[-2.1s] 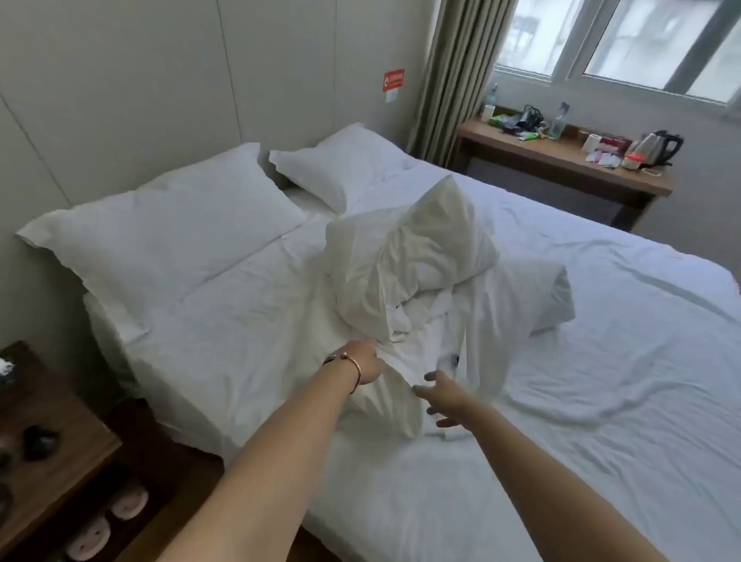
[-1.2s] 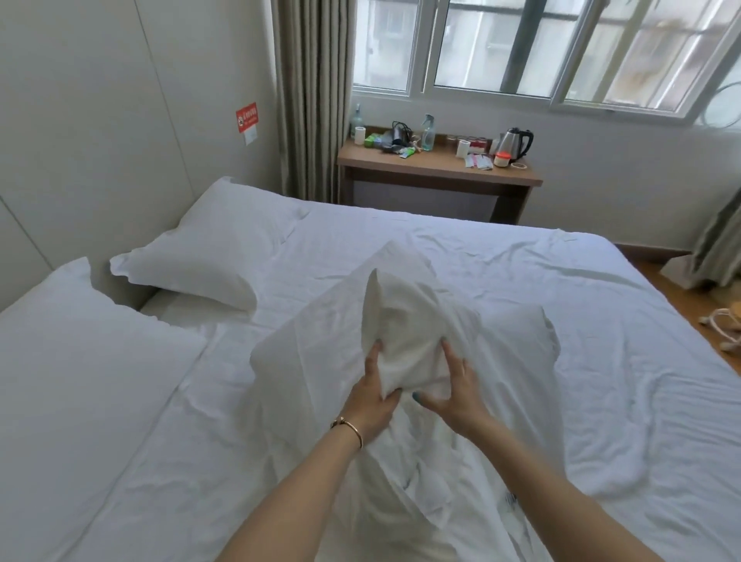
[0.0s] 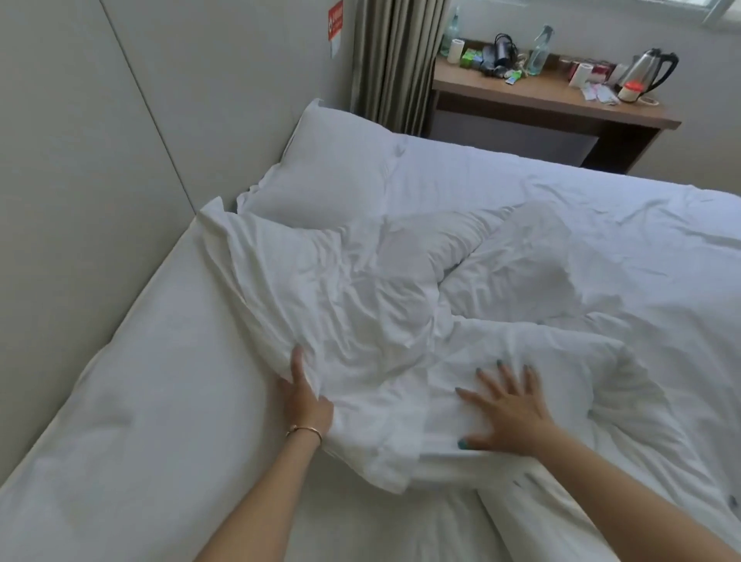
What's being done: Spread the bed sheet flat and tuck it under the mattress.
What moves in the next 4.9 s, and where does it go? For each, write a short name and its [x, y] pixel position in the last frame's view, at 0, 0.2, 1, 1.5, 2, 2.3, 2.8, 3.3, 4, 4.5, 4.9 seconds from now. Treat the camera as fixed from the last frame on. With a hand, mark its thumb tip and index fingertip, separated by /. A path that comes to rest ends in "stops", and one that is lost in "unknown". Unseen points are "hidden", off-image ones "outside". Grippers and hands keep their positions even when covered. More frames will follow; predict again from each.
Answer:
white duvet-like bed sheet: [475, 336] [470, 330] [523, 399] [460, 427] [493, 455] [528, 504] [491, 539] [448, 554] outside outside outside
left hand: [320, 398]/[299, 347] [245, 340]/[252, 288] [169, 369]/[170, 340] [269, 539]/[193, 543] outside/[331, 558] outside outside outside outside outside outside
right hand: [461, 439]/[455, 382] [507, 461]/[482, 374] [378, 531]/[376, 468] outside/[381, 542] outside outside outside outside outside outside outside

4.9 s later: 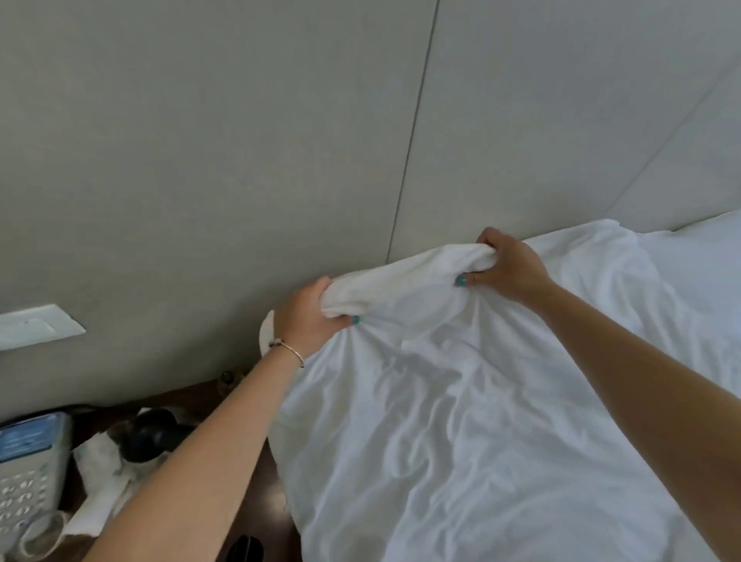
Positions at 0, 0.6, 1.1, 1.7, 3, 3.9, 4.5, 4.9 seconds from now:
white duvet-like bed sheet: [533, 400] [530, 373] [592, 393] [632, 379] [649, 373] [683, 553] outside outside
left hand: [357, 320]/[335, 305] [356, 310]/[354, 307] [418, 319]/[403, 294] [568, 291]/[517, 277] [554, 304]/[549, 269] outside outside outside
right hand: [455, 281]/[480, 257] [476, 326]/[484, 291] [472, 301]/[478, 283] [585, 285]/[612, 219] [577, 300]/[590, 279] outside outside outside

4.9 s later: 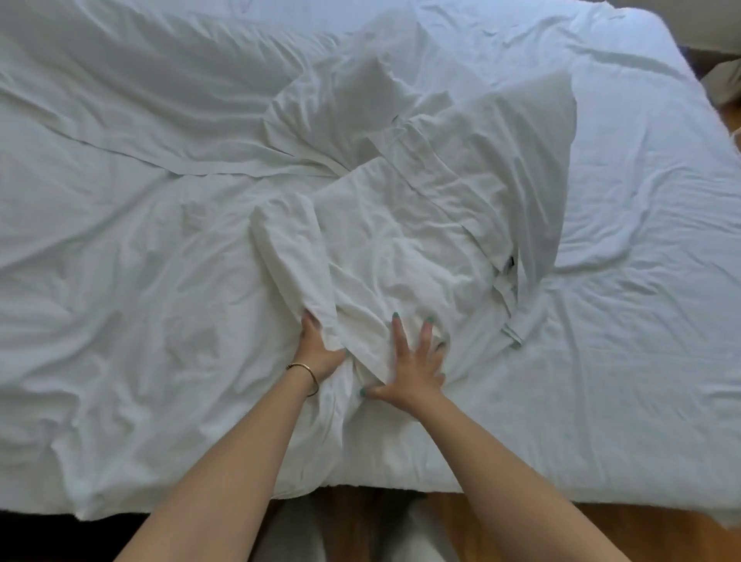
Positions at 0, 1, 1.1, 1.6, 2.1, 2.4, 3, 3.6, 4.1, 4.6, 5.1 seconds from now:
white duvet-like bed sheet: [284, 220] [382, 289] [411, 293] [518, 301] [559, 307] [610, 316] [702, 344] [717, 340] outside [740, 383] outside
left hand: [353, 343]/[317, 304] [472, 499]/[465, 491] [516, 480]/[494, 446] [601, 459]/[597, 441] [665, 463]/[628, 414] outside/[722, 403] outside outside outside outside outside
right hand: [361, 386]/[399, 315] [715, 470]/[654, 450] [720, 489]/[659, 465] [673, 463]/[702, 428] [699, 439]/[674, 420] outside outside outside outside outside outside

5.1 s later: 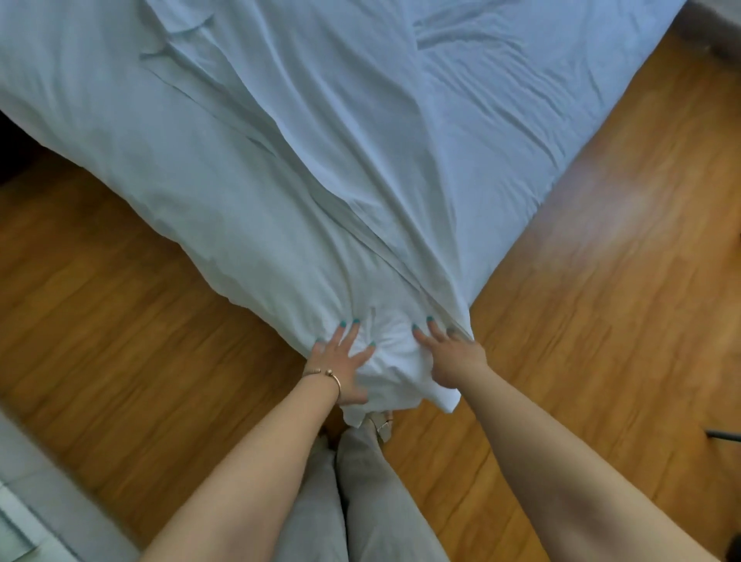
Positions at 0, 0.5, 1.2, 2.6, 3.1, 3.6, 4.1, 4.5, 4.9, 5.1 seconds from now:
white duvet-like bed sheet: [255, 139] [204, 27] [204, 27] outside outside outside outside outside outside outside
left hand: [365, 391]/[374, 340] [398, 298]/[386, 313] [339, 146]/[320, 149] outside outside [575, 46]/outside outside outside outside outside
right hand: [438, 357]/[415, 322] [458, 277]/[443, 255] [406, 120]/[401, 115] outside outside outside outside outside outside outside

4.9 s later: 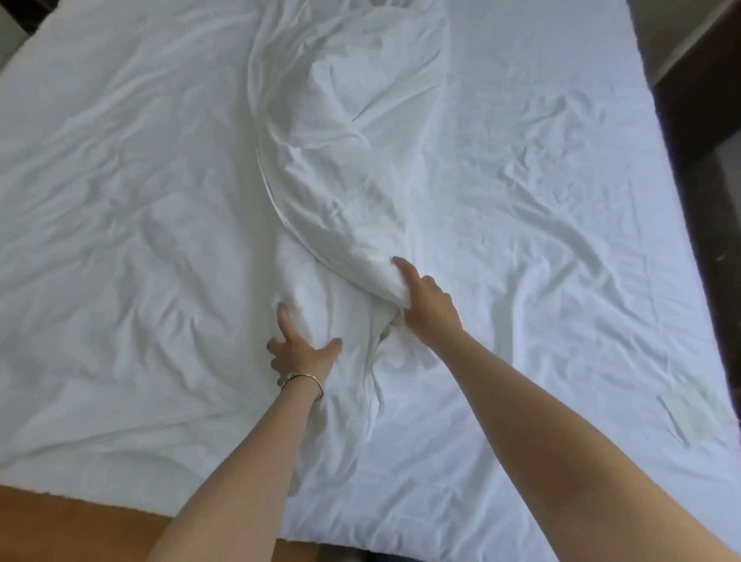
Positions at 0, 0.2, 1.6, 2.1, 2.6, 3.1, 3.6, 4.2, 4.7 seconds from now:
white duvet-like bed sheet: [243, 220] [249, 193] [597, 353] outside [574, 374] [347, 388] [322, 429] [319, 406] [265, 431]
left hand: [336, 343]/[284, 307] [349, 352]/[338, 304] [632, 500]/[597, 463] outside outside/[634, 516] outside/[333, 546] [333, 555]/[322, 548] outside outside
right hand: [415, 304]/[397, 260] [479, 326]/[471, 284] outside outside outside/[695, 527] outside/[457, 552] outside outside outside

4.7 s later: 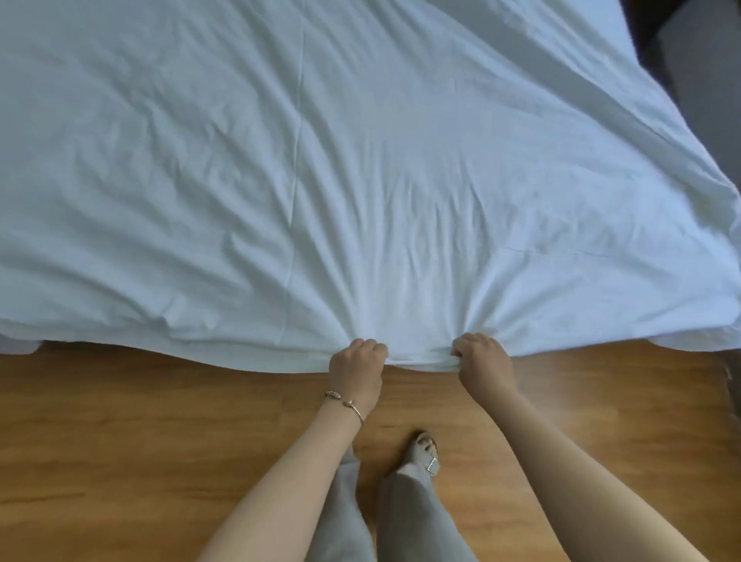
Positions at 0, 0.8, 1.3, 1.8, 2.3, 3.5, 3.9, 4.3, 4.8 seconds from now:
white duvet-like bed sheet: [336, 162] [377, 172] [377, 172] [659, 198] [264, 176] stops
left hand: [360, 382]/[382, 370] [540, 385]/[540, 386] [651, 359]/[661, 320] [716, 384]/[717, 315] [709, 340]/[680, 314] outside outside [690, 85]/[657, 104] outside/[613, 15]
right hand: [474, 362]/[454, 358] [610, 397]/[605, 372] [710, 333]/outside outside outside outside outside/[740, 131] [686, 62]/[665, 70] outside

